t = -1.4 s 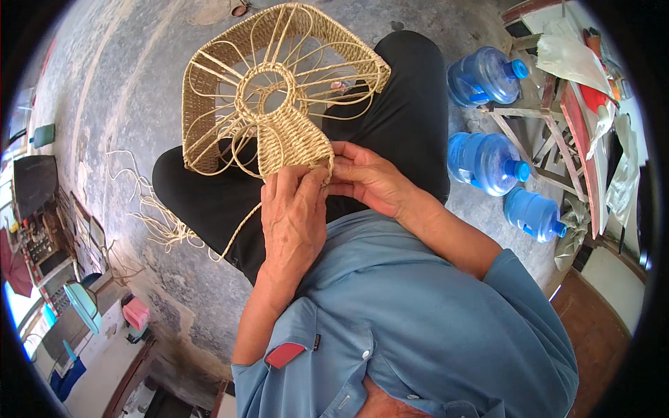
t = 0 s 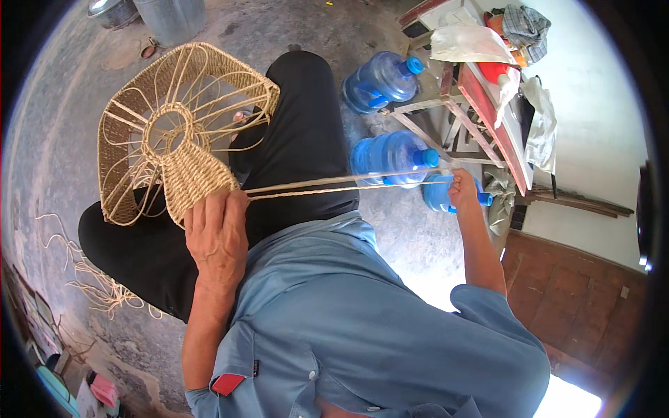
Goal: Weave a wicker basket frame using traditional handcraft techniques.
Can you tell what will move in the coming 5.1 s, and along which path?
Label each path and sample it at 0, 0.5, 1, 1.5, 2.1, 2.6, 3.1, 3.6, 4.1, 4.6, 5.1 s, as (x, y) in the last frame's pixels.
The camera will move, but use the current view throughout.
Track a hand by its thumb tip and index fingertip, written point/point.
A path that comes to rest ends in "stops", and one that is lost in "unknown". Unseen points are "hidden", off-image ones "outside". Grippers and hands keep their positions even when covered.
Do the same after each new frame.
twisted straw weaving cord: (350, 185) (320, 179) (321, 181) (322, 177) (311, 161) (337, 162) (289, 158) (295, 147) (283, 156) (282, 168) (284, 158)
left hand: (242, 204)/(240, 197) (220, 200)/(214, 199) (224, 198)/(217, 198) (235, 211)/(228, 200) (243, 204)/(238, 193) (235, 195)/(226, 194) (224, 198)/(214, 197) (222, 198)/(213, 198) (222, 196)/(214, 194) (220, 192)/(216, 184) (194, 215)/(194, 208)
right hand: (453, 168)/(461, 174) (413, 169)/(412, 173) (256, 208)/(243, 203) (246, 193)/(231, 191) (306, 171)/(308, 179) (457, 135)/(460, 144) (270, 209)/(265, 205) (294, 149)/(282, 152) (232, 194)/(231, 184) (231, 194)/(233, 177) (230, 194)/(233, 174)

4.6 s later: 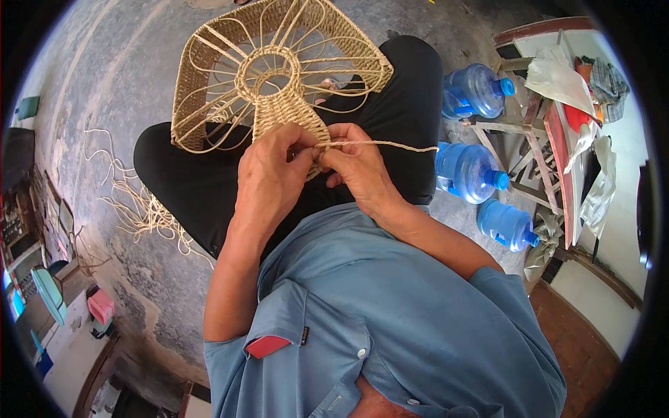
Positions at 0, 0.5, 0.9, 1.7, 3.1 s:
twisted straw weaving cord: (376, 143) (380, 133) (379, 139) (376, 142) (331, 139)
left hand: (309, 147)/(306, 137) (276, 161)/(276, 154) (283, 163)/(282, 156) (301, 169)/(294, 163) (231, 169)/(231, 160)
right hand: (318, 152)/(321, 137) (317, 152)/(323, 134) (317, 152)/(317, 139) (318, 154)/(312, 138) (316, 175)/(322, 164)

